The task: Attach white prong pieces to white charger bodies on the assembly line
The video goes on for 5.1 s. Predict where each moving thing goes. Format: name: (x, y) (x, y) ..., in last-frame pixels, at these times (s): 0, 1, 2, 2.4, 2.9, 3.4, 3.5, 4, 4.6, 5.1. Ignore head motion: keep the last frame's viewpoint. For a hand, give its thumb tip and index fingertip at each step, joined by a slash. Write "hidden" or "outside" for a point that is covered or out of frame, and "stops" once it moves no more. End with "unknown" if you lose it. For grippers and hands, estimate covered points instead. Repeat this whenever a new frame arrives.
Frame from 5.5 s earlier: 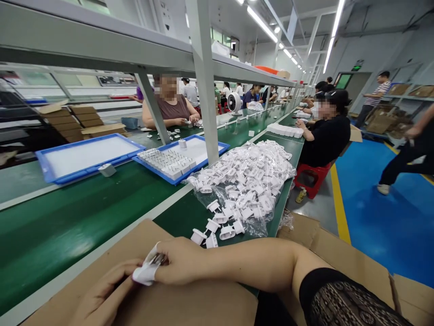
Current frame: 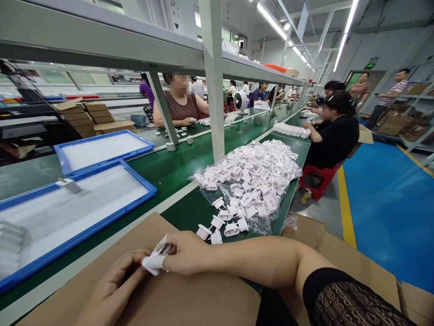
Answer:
white charger body: (243, 141) (243, 141) (199, 173) (187, 181) (91, 311) (101, 311) (103, 310) (107, 306) (114, 301) (50, 240)
white prong piece: (158, 254) (158, 250) (149, 284) (155, 265) (139, 254) (127, 282) (127, 283) (127, 282) (130, 275) (39, 237)
left hand: (150, 261)/(149, 261) (149, 261)/(151, 258) (185, 177)/(182, 162) (176, 185)/(167, 180) (143, 275)/(139, 267) (145, 281)/(145, 276) (146, 281)/(144, 276) (146, 281)/(143, 281) (146, 279)/(148, 272) (79, 228)/(51, 243)
right hand: (141, 277)/(153, 259) (153, 267)/(150, 249) (160, 292)/(154, 290) (166, 271)/(154, 273) (139, 253)/(148, 247) (146, 268)/(132, 273) (147, 267)/(131, 275) (154, 263)/(140, 271) (148, 268)/(129, 259) (176, 234)/(177, 218)

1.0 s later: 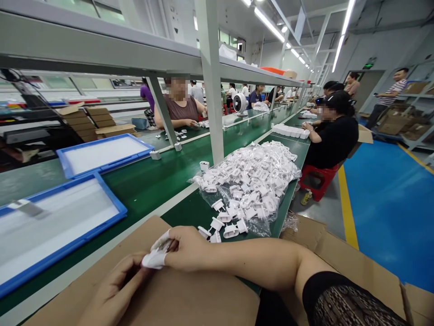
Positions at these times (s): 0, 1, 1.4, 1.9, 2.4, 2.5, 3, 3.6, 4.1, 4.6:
white charger body: (204, 167) (183, 180) (174, 185) (122, 288) (127, 291) (128, 290) (129, 289) (129, 290) (54, 242) (33, 258)
white prong piece: (158, 253) (149, 286) (155, 267) (139, 256) (127, 283) (128, 284) (128, 284) (131, 277) (42, 240) (11, 258)
white prong piece: hidden hidden hidden (177, 186) (177, 186) (177, 186) (177, 186) (177, 186) (177, 186) (133, 214)
left hand: (150, 263)/(152, 260) (185, 180)/(182, 165) (176, 188)/(167, 183) (144, 277)/(140, 269) (145, 283)/(145, 278) (146, 283)/(145, 278) (147, 283)/(143, 283) (146, 281)/(148, 274) (81, 231)/(54, 247) (144, 207)/(138, 202)
right hand: (154, 269)/(150, 251) (160, 294)/(154, 292) (166, 273)/(154, 275) (139, 256)/(148, 249) (146, 270)/(132, 275) (148, 269)/(132, 277) (154, 265)/(141, 273) (148, 270)/(129, 261) (176, 236)/(177, 220) (171, 243)/(173, 228)

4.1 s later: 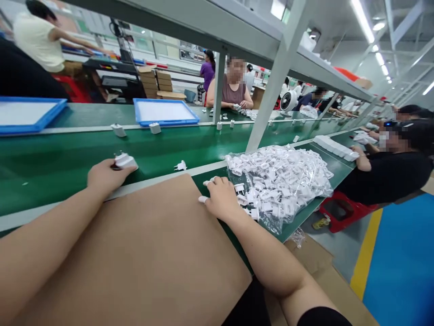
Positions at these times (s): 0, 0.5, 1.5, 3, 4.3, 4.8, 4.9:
white charger body: (127, 163) (114, 168) (114, 168) (167, 212) (160, 210) (164, 213) (164, 213)
white prong piece: (121, 158) (105, 162) (105, 162) (182, 200) (179, 205) (177, 206) (176, 207)
white prong piece: (181, 167) (176, 166) (170, 206) (177, 237) stops
left hand: (142, 163)/(124, 166) (183, 164)/(180, 159) (141, 174)/(129, 174) (168, 219)/(168, 189) (164, 213)/(172, 199) (164, 221)/(172, 197) (165, 222)/(173, 197)
right hand: (202, 197)/(205, 185) (197, 200)/(201, 190) (185, 203)/(174, 201) (165, 210)/(175, 200) (173, 208)/(171, 200) (172, 210)/(167, 203) (173, 211)/(167, 204)

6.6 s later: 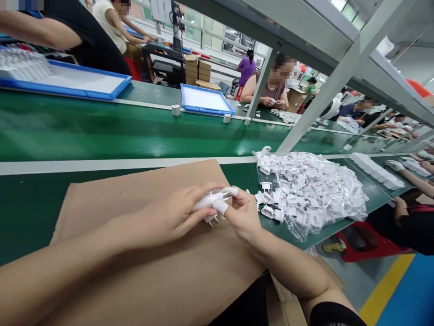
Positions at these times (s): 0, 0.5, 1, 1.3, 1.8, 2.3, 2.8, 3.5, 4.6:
white charger body: (204, 204) (207, 186) (225, 187) (220, 193) (255, 191) (223, 194) (196, 188) (202, 192) (138, 144)
white prong piece: (217, 198) (218, 175) (234, 172) (225, 176) (265, 175) (221, 182) (196, 182) (203, 185) (131, 136)
white prong piece: (211, 217) (211, 217) (211, 217) (211, 217) (211, 217) (211, 217) (210, 213) (210, 212) (211, 202)
left hand: (212, 209)/(227, 189) (209, 178)/(214, 176) (207, 179)/(216, 177) (207, 189)/(215, 180) (212, 180)/(207, 165) (200, 189)/(194, 183) (189, 191)/(179, 181) (192, 189)/(185, 181) (141, 142)/(129, 136)
right hand: (209, 205)/(216, 196) (224, 183)/(222, 175) (218, 197)/(221, 172) (222, 200)/(217, 179) (222, 197)/(215, 174) (208, 202)/(201, 183) (211, 227)/(202, 215) (210, 226)/(202, 214) (219, 210)/(204, 201)

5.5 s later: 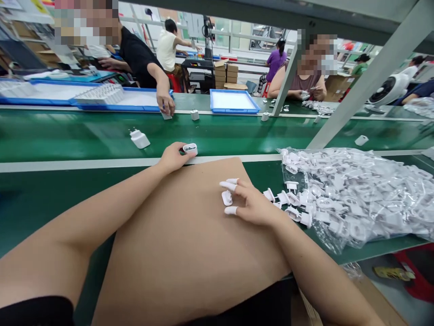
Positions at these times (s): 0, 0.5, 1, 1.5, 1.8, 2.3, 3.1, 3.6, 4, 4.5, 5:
white prong piece: (227, 197) (232, 184) (228, 183) (225, 183) (218, 192) stops
white charger body: (190, 149) (222, 193) (223, 196) stops
left hand: (196, 153)/(191, 150) (229, 199)/(226, 193) (226, 201)/(228, 195) (226, 201)/(228, 194) (226, 200)/(226, 195) (225, 200)/(224, 196) (225, 200)/(222, 198) stops
right hand: (231, 206)/(220, 189) (232, 187)/(238, 184) (229, 183)/(230, 183) (228, 184)/(229, 178) (228, 193)/(219, 187) (227, 192)/(218, 185) (233, 196)/(225, 193) (223, 193)/(219, 188) stops

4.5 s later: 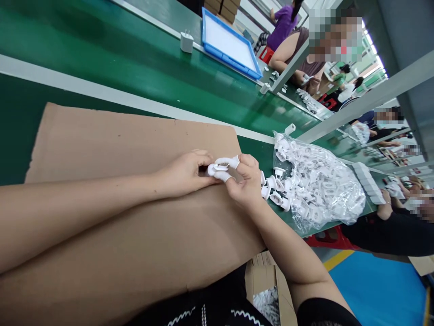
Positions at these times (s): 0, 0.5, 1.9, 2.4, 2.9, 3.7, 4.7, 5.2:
white prong piece: (218, 168) (219, 167) (244, 156) (243, 156) (247, 154) (250, 155) (252, 151) (221, 169)
white charger body: (213, 171) (214, 171) (217, 154) (216, 155) (219, 163) (222, 158) (222, 172) (215, 172)
left hand: (225, 178)/(217, 174) (225, 178)/(216, 176) (215, 141)/(228, 149) (216, 142)/(230, 153) (217, 167)/(221, 163) (234, 168)/(236, 159) (225, 176)/(227, 162) (225, 180)/(223, 171)
right hand: (223, 170)/(216, 163) (221, 169)/(217, 160) (243, 159)/(243, 152) (241, 160)/(243, 152) (246, 158)/(248, 150) (250, 156)/(253, 149) (249, 153)/(253, 150) (229, 172)/(222, 163)

